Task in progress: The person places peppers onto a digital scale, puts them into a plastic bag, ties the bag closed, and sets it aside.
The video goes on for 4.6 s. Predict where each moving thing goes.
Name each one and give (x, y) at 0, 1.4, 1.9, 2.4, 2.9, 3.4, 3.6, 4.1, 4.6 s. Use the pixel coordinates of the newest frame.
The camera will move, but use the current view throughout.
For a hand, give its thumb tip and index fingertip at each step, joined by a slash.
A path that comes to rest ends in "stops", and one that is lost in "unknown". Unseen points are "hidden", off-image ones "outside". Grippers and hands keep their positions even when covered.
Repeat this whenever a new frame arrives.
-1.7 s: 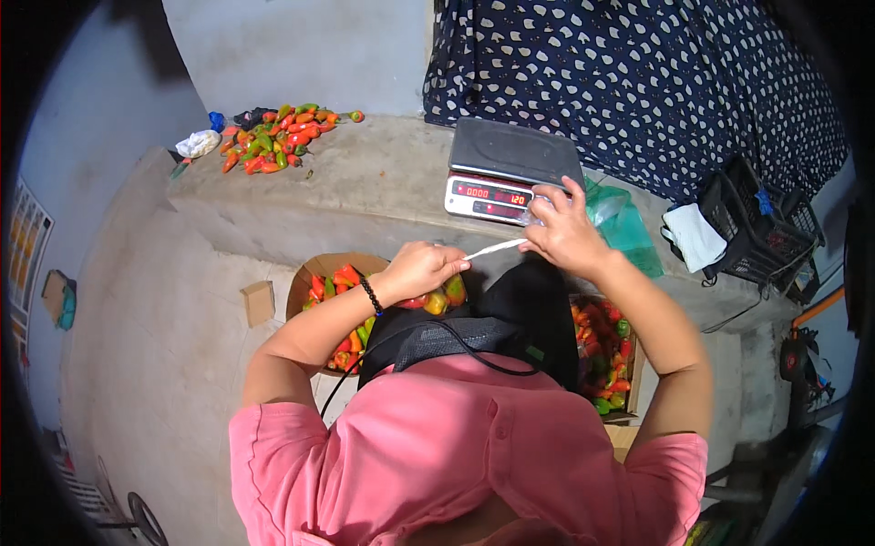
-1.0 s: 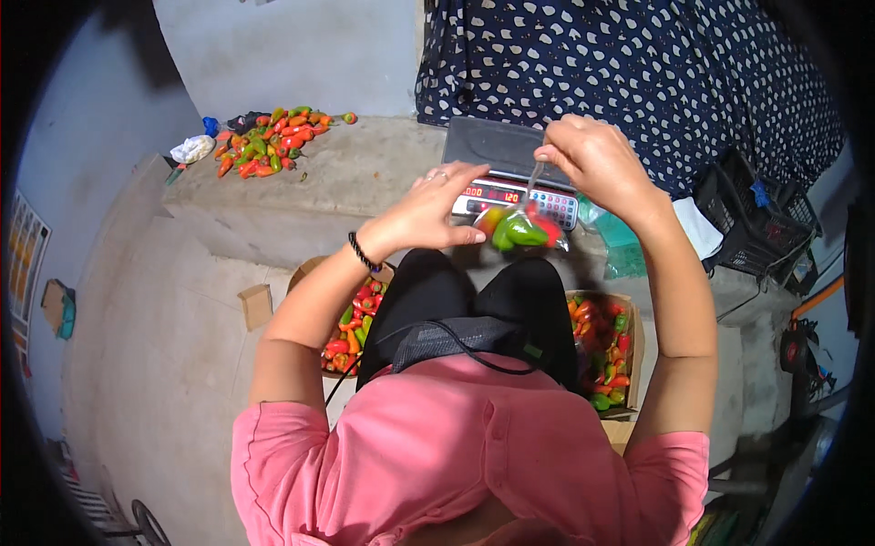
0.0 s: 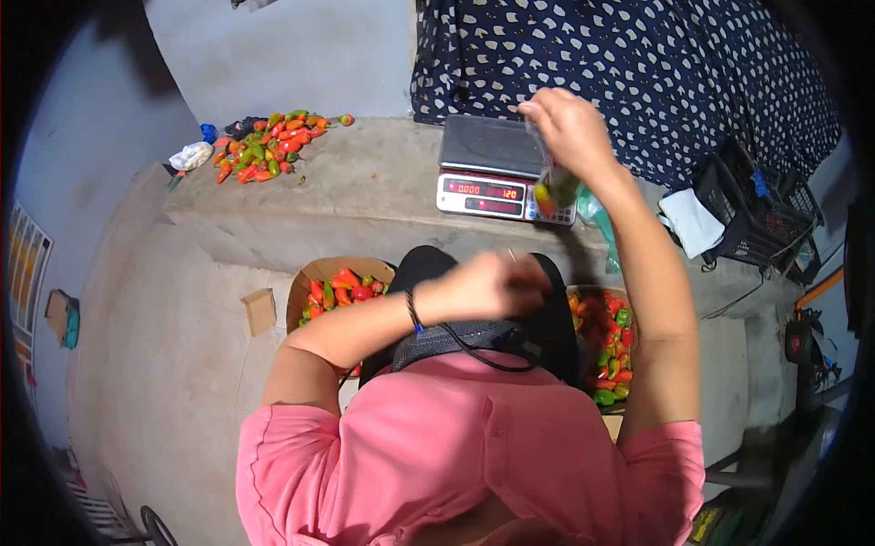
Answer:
clear bag filled with peppers: (555, 192) (529, 194) (488, 216) (548, 205) (490, 258) (527, 191) (534, 215) (557, 152) (511, 216)
left hand: (529, 303)/(538, 286) (503, 185)/(496, 185) (470, 191)/(463, 195) (505, 181)/(506, 185) (501, 227)/(500, 224) (492, 171)/(494, 171) (494, 180)/(493, 180) (510, 146)/(509, 149) (500, 190)/(491, 190)
right hand: (522, 110)/(536, 115) (568, 209)/(552, 235) (561, 197)/(559, 207) (519, 243)/(506, 254) (536, 192)/(534, 200) (507, 215)/(501, 233) (518, 202)/(506, 211) (527, 179)/(514, 190) (507, 188)/(510, 200)

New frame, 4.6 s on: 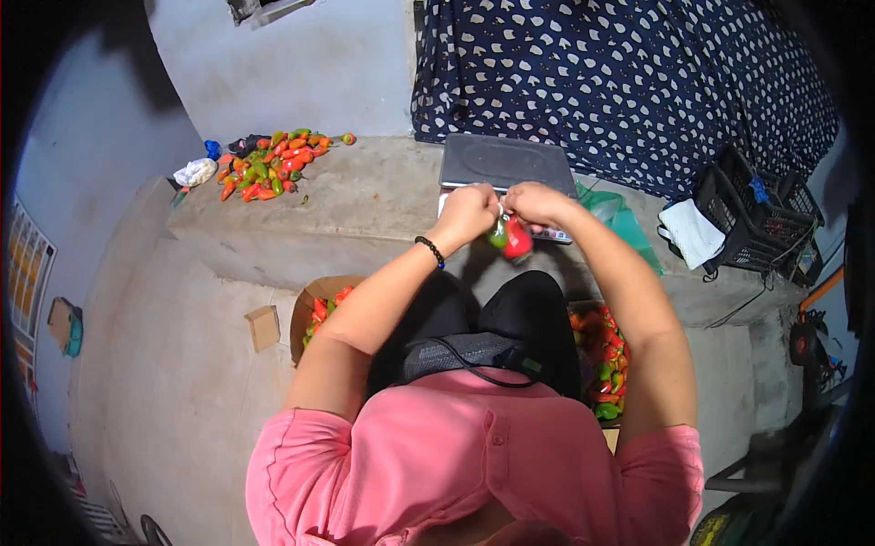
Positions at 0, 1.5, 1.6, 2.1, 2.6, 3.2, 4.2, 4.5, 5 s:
clear bag filled with peppers: (510, 236) (505, 293) (512, 291) (513, 314) (522, 304) (533, 288) (530, 285) (535, 288) (526, 282)
left hand: (499, 211)/(491, 211) (502, 284)/(506, 288) (506, 290)/(507, 294) (521, 283)/(521, 288) (526, 284)/(528, 290) (532, 286)/(536, 278) (537, 265)/(541, 269) (541, 276)/(538, 276) (530, 255)/(540, 264)
right hand: (505, 208)/(509, 220) (508, 286)/(516, 283) (508, 293)/(516, 290) (528, 291)/(534, 290) (531, 291)/(537, 290) (540, 283)/(543, 283) (552, 261)/(549, 267) (555, 254)/(549, 259) (566, 257)/(557, 252)

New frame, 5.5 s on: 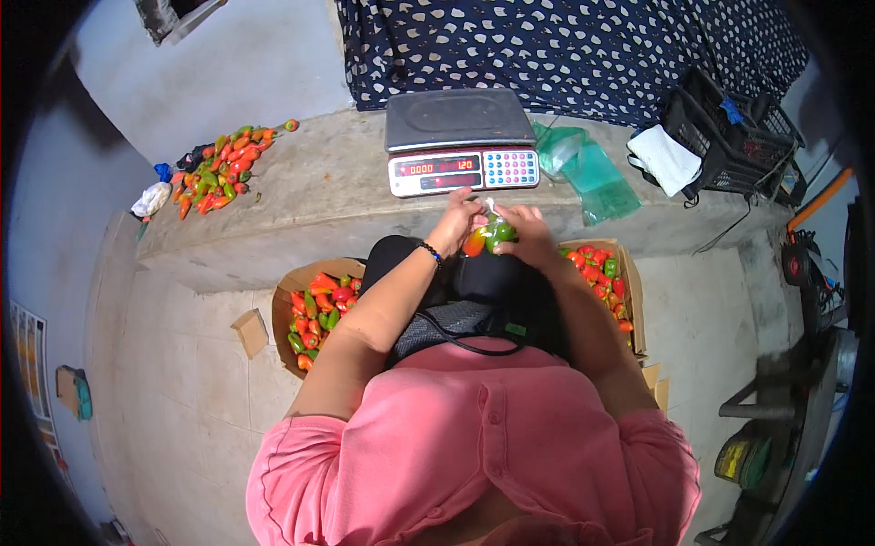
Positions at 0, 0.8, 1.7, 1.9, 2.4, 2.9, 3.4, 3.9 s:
orange-red pepper: hidden hidden hidden hidden hidden (448, 102) (431, 112) (431, 112)
left hand: (479, 203)/(472, 193) (392, 235)/(393, 234) (394, 242)/(393, 240) (392, 244)/(390, 243) (400, 245)/(399, 243) stops
right hand: (498, 247)/(498, 208) (609, 396)/(613, 398) (568, 316)/(574, 290) (574, 314)/(582, 294) (579, 284)/(597, 273) (463, 124)/(438, 110) (478, 130)/(467, 97) (588, 338)/(616, 343)

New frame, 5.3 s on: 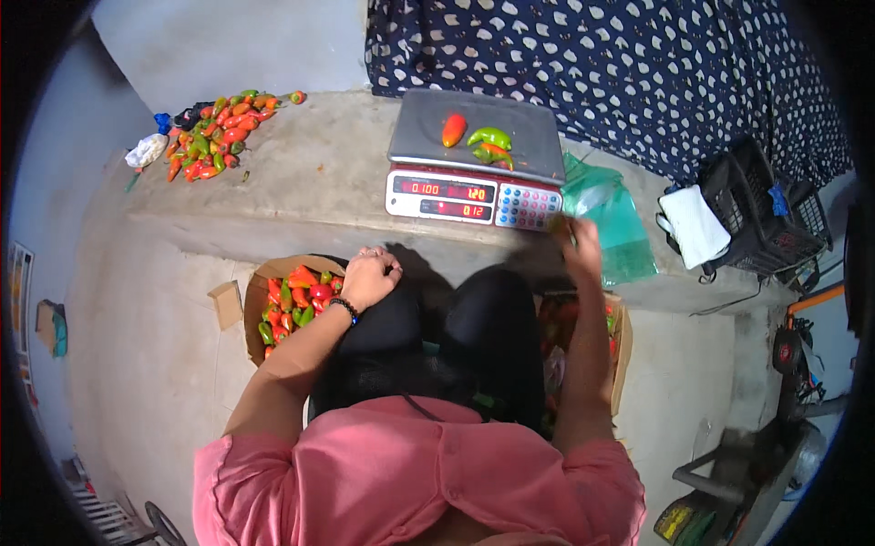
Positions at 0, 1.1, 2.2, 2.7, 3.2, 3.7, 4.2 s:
round dark green pepper: (561, 227) (509, 124) stops
right hand: (559, 236)/(564, 220) (523, 104)/(528, 114) (546, 353)/(556, 356) (538, 203)/(551, 200) (556, 203)/(558, 202) (507, 168)/(523, 163) (599, 352)/(602, 348)

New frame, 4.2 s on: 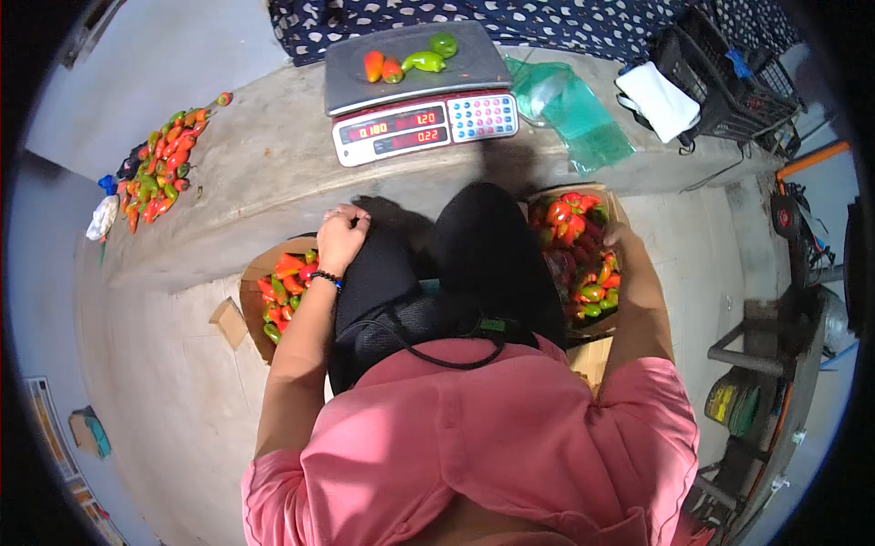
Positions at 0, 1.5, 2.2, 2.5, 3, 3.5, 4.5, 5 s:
long red pepper: hidden (435, 45) (405, 62) stops
empty clear plastic bag: hidden hidden hidden hidden (553, 267) (466, 226) (389, 193) (414, 153)
left hand: (365, 219)/(362, 217) (362, 221)/(359, 219) (365, 219)/(362, 219) (365, 219)/(362, 218) (361, 222)/(359, 223) (447, 242)/(450, 191) (365, 185)/(365, 191) (378, 244)/(381, 243)
right hand: (600, 245)/(601, 240) (451, 69)/(444, 48) (418, 87)/(412, 59) (521, 146)/(538, 118) (558, 264)/(563, 257) (441, 232)/(437, 225) (401, 137)/(387, 87) (457, 45)/(456, 48)

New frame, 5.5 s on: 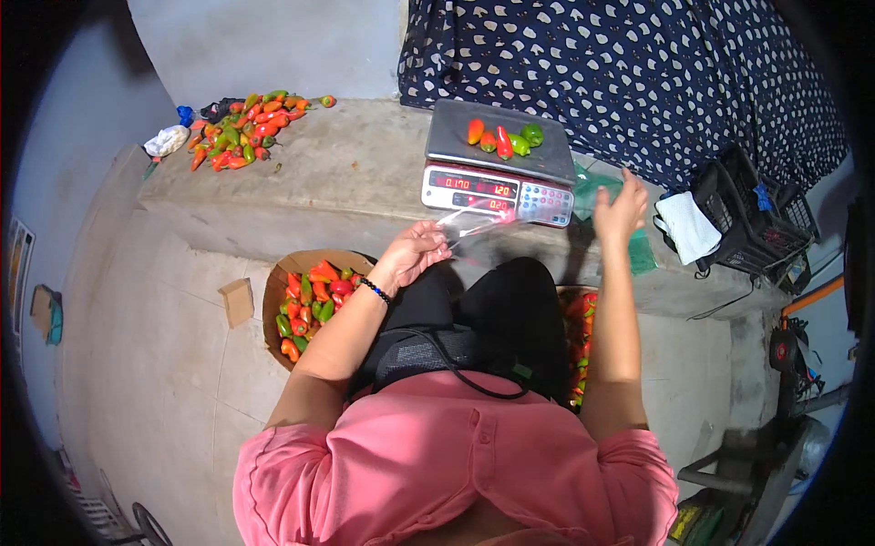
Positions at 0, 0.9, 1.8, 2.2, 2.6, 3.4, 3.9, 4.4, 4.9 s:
empty clear plastic bag: (476, 227) (517, 249) (496, 281) (505, 263) (506, 257) (494, 256) (497, 263) (485, 261) (484, 235)
left hand: (438, 236)/(442, 225) (479, 229)/(476, 233) (511, 255)/(511, 252) (504, 252)/(501, 244) (503, 266)/(502, 264) (477, 236)/(473, 231) (480, 246)/(478, 244) (471, 256)/(473, 258) (477, 242)/(486, 227)
right hand: (619, 188)/(628, 181) (487, 272)/(496, 268) (523, 263)/(518, 261) (523, 259)/(523, 264) (515, 257)/(512, 268) (523, 248)/(513, 254) (506, 252)/(502, 254) (506, 254)/(496, 250) (500, 227)/(492, 205)

